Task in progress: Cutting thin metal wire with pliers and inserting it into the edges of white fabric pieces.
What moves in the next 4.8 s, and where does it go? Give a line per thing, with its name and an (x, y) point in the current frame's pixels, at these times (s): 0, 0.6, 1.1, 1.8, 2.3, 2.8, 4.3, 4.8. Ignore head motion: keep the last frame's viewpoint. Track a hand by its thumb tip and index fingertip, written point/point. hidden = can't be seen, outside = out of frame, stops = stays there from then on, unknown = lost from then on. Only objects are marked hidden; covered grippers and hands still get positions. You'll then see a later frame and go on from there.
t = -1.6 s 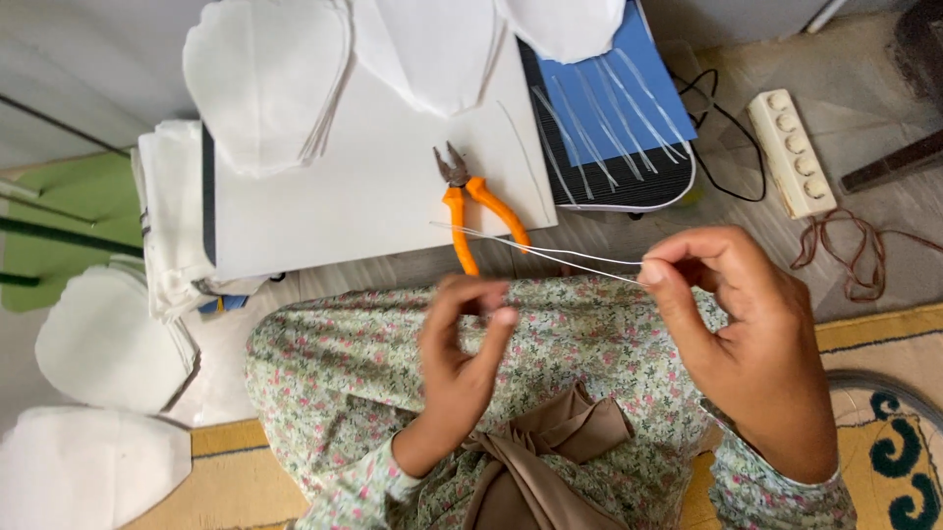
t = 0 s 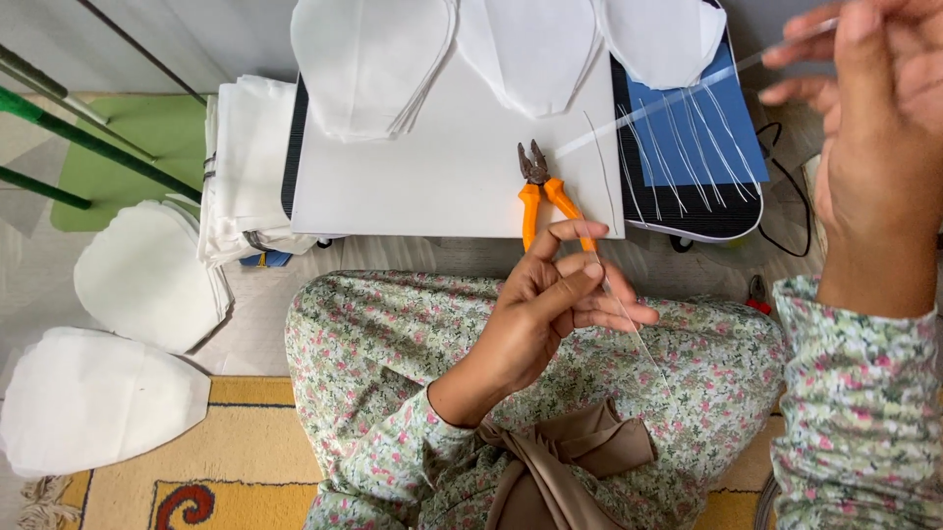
long thin metal wire: (616, 302) (575, 280) (527, 336) (459, 291) (466, 300) (450, 296) (461, 298) (461, 300)
short thin metal wire: (693, 88) (666, 142) (652, 170) (618, 161) (618, 161) (612, 155) stops
left hand: (595, 267)/(605, 239) (617, 126)/(656, 117) (484, 190)/(496, 181) (410, 207)/(419, 206) (418, 216)/(427, 215) (405, 221)/(414, 220) (419, 223)/(425, 221) (419, 223)/(425, 221)

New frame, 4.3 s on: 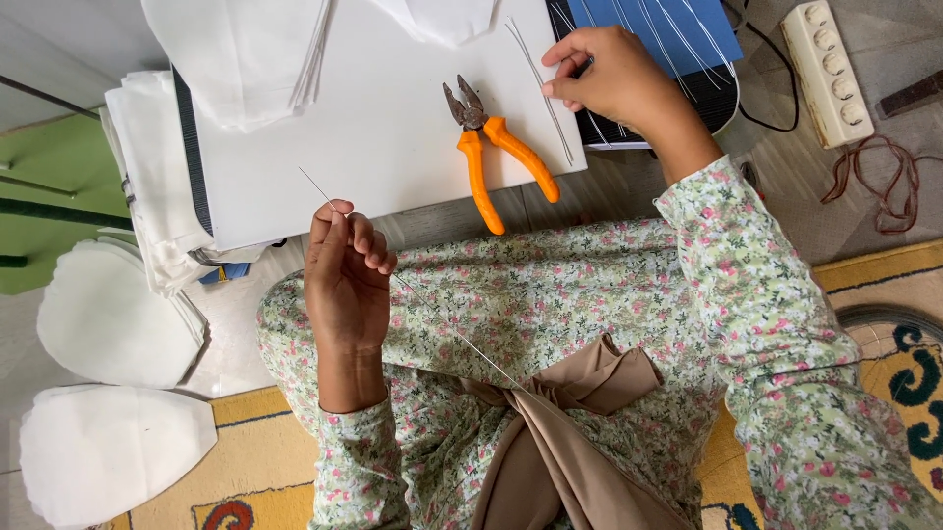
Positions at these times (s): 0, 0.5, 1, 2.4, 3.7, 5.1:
left hand: (340, 220)/(347, 215) (340, 220)/(348, 215) (342, 220)/(349, 216) (341, 222)/(345, 217) (337, 230)/(344, 226) (329, 236)/(336, 231)
right hand: (549, 91)/(547, 72) (553, 112)/(553, 72) (554, 116)/(552, 74) (603, 26)/(602, 5) (702, 65)/(663, 64) (639, 101)/(594, 107)

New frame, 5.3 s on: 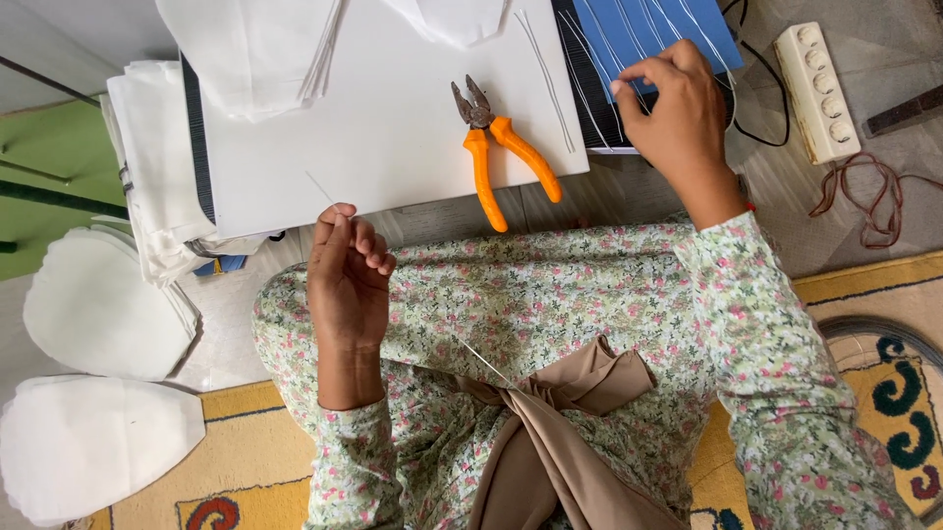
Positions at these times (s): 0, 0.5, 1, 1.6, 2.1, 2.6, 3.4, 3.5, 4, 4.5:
long thin metal wire: (410, 290) (401, 293) (402, 300) (411, 297) (405, 300) (405, 301) (401, 296) (397, 292) (413, 249) (406, 241)
left hand: (344, 220)/(351, 216) (337, 225)/(346, 222) (335, 229)/(341, 225) (347, 227)/(351, 222) (338, 230)/(343, 225) (336, 232)/(341, 228) (333, 227)/(341, 223) (332, 223)/(340, 219) (358, 183)/(375, 172) (336, 172)/(344, 164)
right hand: (620, 85)/(623, 85) (599, 88)/(591, 82) (740, 72)/(709, 41) (717, 82)/(673, 74) (688, 88)/(644, 85) (657, 102)/(607, 97) (602, 115)/(556, 115) (597, 118)/(553, 116) (473, 208)/(510, 174) (486, 216)/(505, 165)

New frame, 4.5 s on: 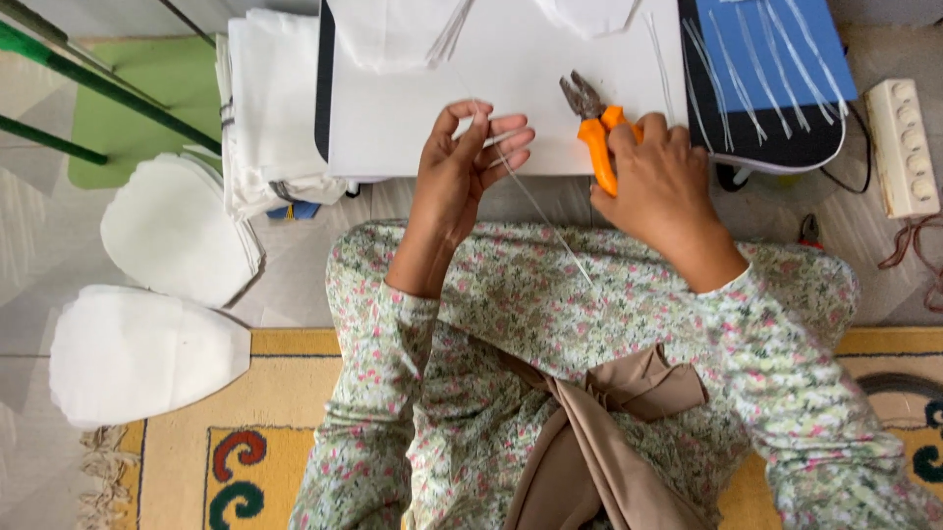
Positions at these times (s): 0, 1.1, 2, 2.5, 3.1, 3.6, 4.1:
long thin metal wire: (528, 194) (542, 180) (567, 192) (584, 175) (564, 181) (558, 176) (556, 168)
short thin metal wire: (662, 66) (668, 73) (665, 66) (604, 163) (674, 86) (675, 84) (697, 78)
left hand: (482, 116)/(488, 111) (507, 102)/(513, 100) (506, 88)/(511, 83) (549, 82)/(552, 79) (530, 96)/(534, 92) (527, 95)/(530, 93) (518, 93)/(522, 90)
right hand: (593, 192)/(623, 146) (666, 101)/(672, 95) (674, 65)/(688, 78) (602, 145)/(607, 116) (668, 94)/(672, 86) (671, 90)/(674, 84) (641, 124)/(641, 139)

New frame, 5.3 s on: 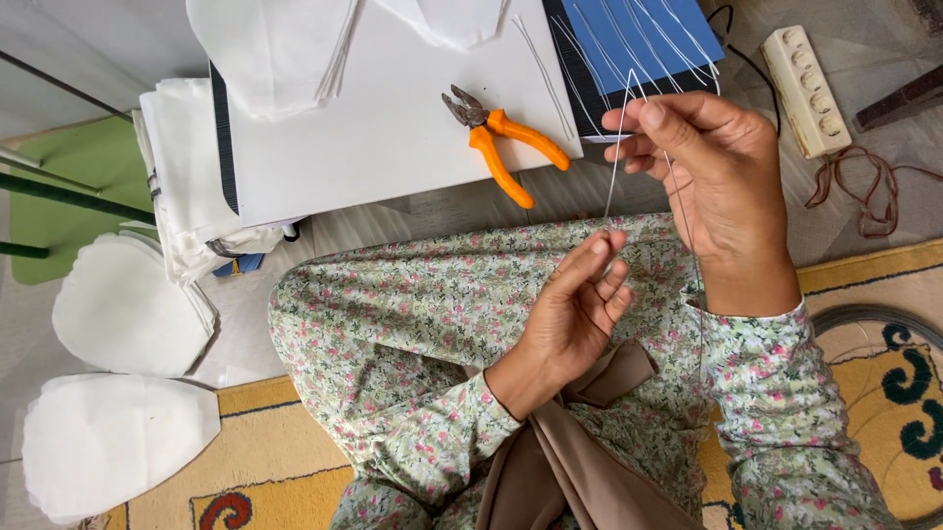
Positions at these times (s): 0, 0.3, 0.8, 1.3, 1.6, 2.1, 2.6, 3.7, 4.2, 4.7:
orange-handled pliers: (494, 137) (494, 137) (494, 137) (494, 137) (494, 137) (494, 137) (494, 137) (667, 116) (640, 318) (641, 264)
long thin metal wire: (637, 103) (650, 172) (624, 174) (569, 150) (514, 158) (471, 139) (472, 184) (475, 184) (600, 172) (623, 192)
left hand: (605, 250)/(609, 235) (647, 274)/(653, 255) (632, 204)/(646, 170) (541, 121)/(542, 111) (461, 103)/(461, 98) (412, 100)/(374, 65) (445, 179)/(455, 184) (470, 181)/(470, 194) (576, 166)/(572, 181) (598, 198)/(594, 205)
right hand: (647, 112)/(634, 109) (642, 140)/(649, 124) (591, 118)/(611, 58) (522, 51)/(518, 44) (528, 161)/(513, 167) (491, 168)/(489, 154) (500, 166)/(487, 167) (643, 152)/(629, 129) (611, 353)/(640, 361) (604, 300)/(638, 317)

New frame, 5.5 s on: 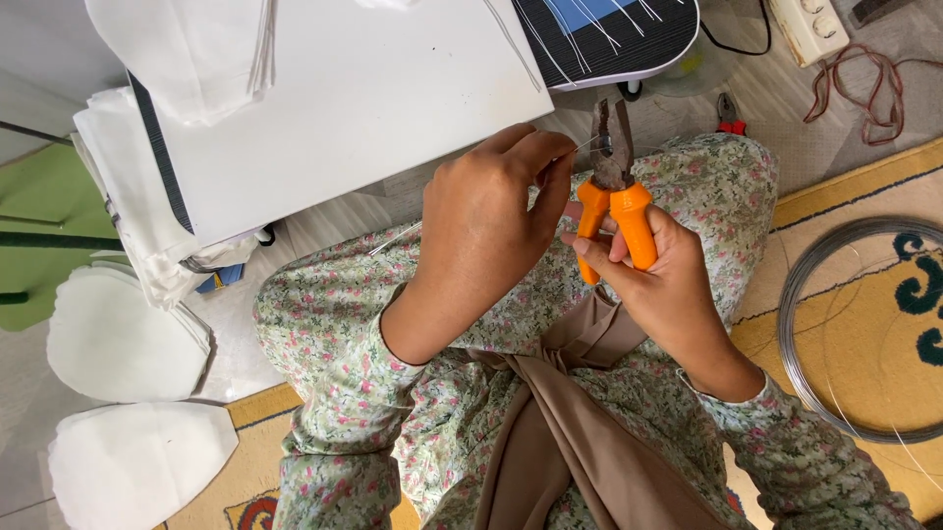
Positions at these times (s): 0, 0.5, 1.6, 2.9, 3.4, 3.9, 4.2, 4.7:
orange-handled pliers: (613, 194) (621, 189) (622, 211) (546, 181) (545, 189) (562, 191) (555, 197) (543, 200)
long thin metal wire: (584, 146) (590, 148) (585, 192) (511, 151) (511, 156) (515, 171) (511, 173) (508, 177)
left hand: (562, 158)/(566, 163) (569, 168)/(576, 160) (573, 206)/(583, 190) (499, 176)/(503, 167) (502, 182)/(504, 168) (507, 200)/(505, 180) (500, 200)/(500, 183) (497, 199)/(506, 185)
right hand: (577, 247)/(620, 258) (584, 239)/(617, 250) (605, 195)/(605, 200) (527, 223)/(528, 183) (528, 235)/(524, 201) (548, 247)/(574, 246) (541, 230)/(551, 232) (527, 225)/(523, 207)

